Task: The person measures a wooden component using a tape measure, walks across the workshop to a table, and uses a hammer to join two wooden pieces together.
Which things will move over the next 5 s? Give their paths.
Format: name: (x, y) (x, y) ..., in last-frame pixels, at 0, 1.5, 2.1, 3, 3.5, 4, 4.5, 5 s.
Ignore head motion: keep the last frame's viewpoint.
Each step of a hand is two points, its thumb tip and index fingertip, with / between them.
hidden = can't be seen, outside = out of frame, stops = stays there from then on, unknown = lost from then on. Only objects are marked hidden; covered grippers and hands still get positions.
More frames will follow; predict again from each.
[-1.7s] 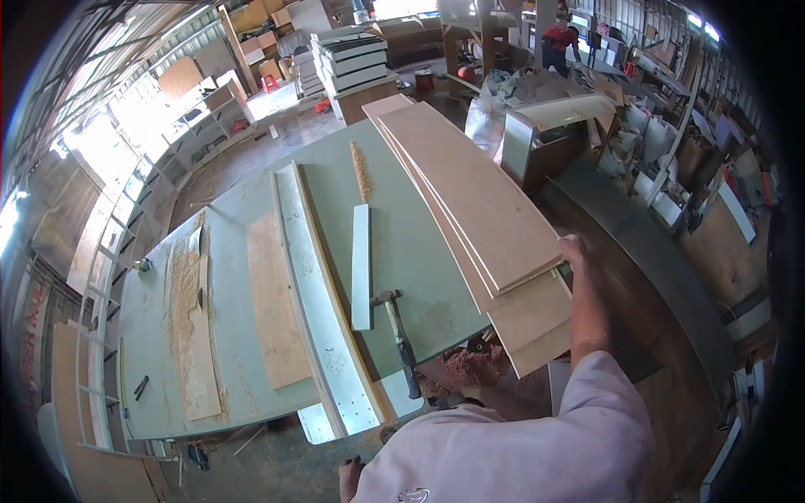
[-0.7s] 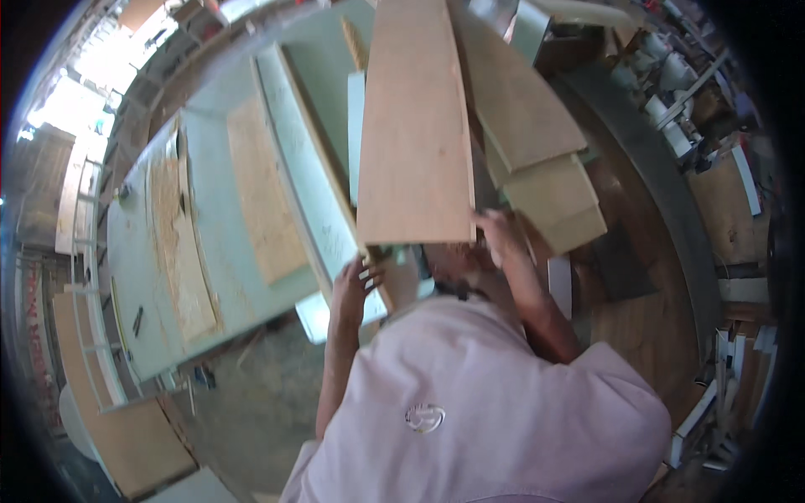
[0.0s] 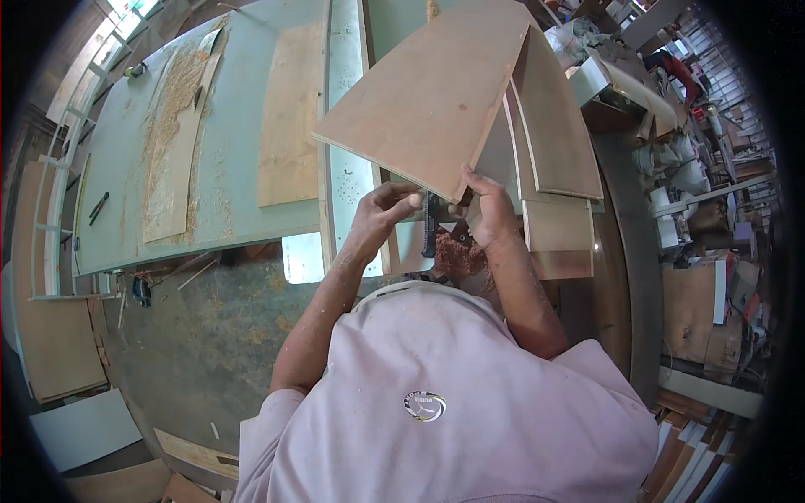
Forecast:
long rectangular plywood panel: (443, 86) (361, 175) (255, 209) (170, 161) (171, 90) (169, 79) (180, 180) (199, 174)
left hand: (418, 197)/(416, 190) (277, 363)/(274, 350) (189, 404)/(196, 389) (134, 344)/(141, 330) (129, 248)/(146, 225) (94, 189)/(111, 187) (130, 207)/(142, 200) (148, 202)/(158, 203)
right hand: (468, 165)/(456, 169) (436, 118)/(427, 119) (291, 244)/(285, 221) (243, 56)/(247, 36) (197, 53)/(217, 48) (166, 25)/(189, 19) (161, 147)/(182, 140) (179, 149)/(196, 137)

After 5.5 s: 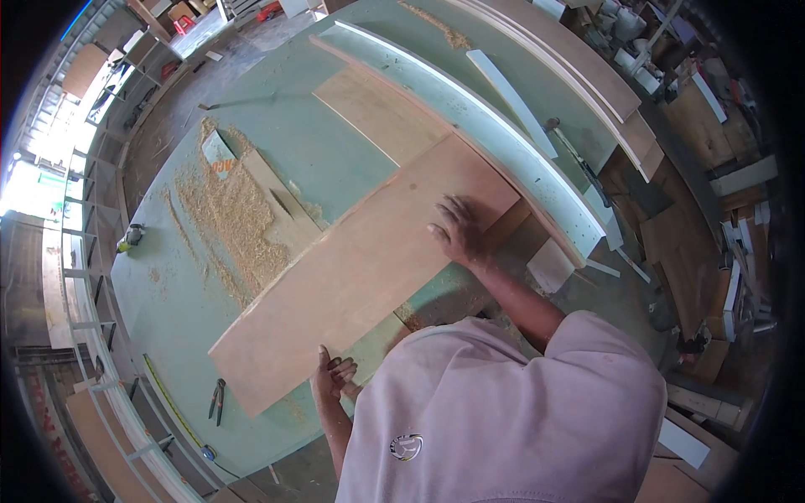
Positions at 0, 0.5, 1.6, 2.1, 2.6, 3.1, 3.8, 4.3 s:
long rectangular plywood panel: (365, 270) (364, 259) (332, 280) (321, 285) (316, 286) (320, 314) (290, 468) outside
left hand: (319, 349)/(338, 359) (319, 341)/(336, 354) (329, 334)/(347, 341) (338, 313)/(368, 313) (327, 325)/(363, 326) (302, 315)/(254, 327) (307, 490)/(273, 492) outside
right hand: (434, 226)/(437, 209) (436, 212)/(436, 193) (408, 175)/(406, 150) (375, 171)/(387, 153) (370, 162)/(394, 154) (409, 209)/(440, 174) (353, 343)/(355, 313) outside

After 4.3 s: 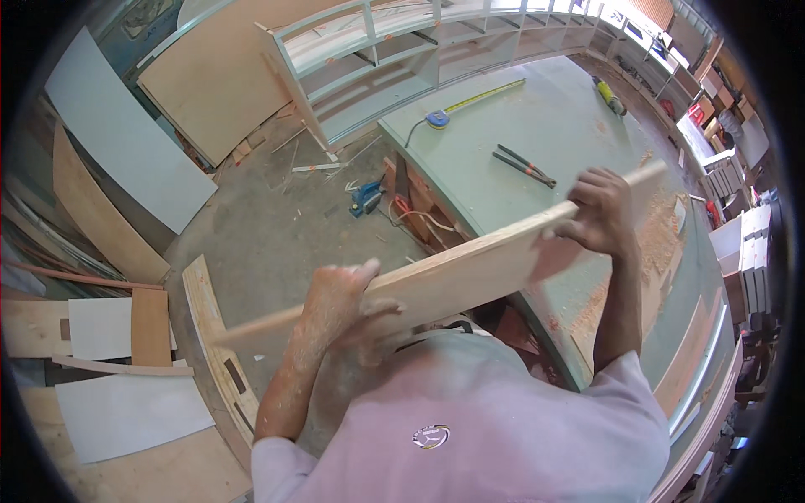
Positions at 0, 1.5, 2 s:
long rectangular plywood panel: (459, 277) (331, 50) (373, 24)
left hand: (400, 307)/(362, 291) (288, 61)/(278, 63) (341, 29)/(329, 30)
right hand: (550, 233)/(583, 204) (346, 56)/(341, 72) (384, 31)/(378, 42)

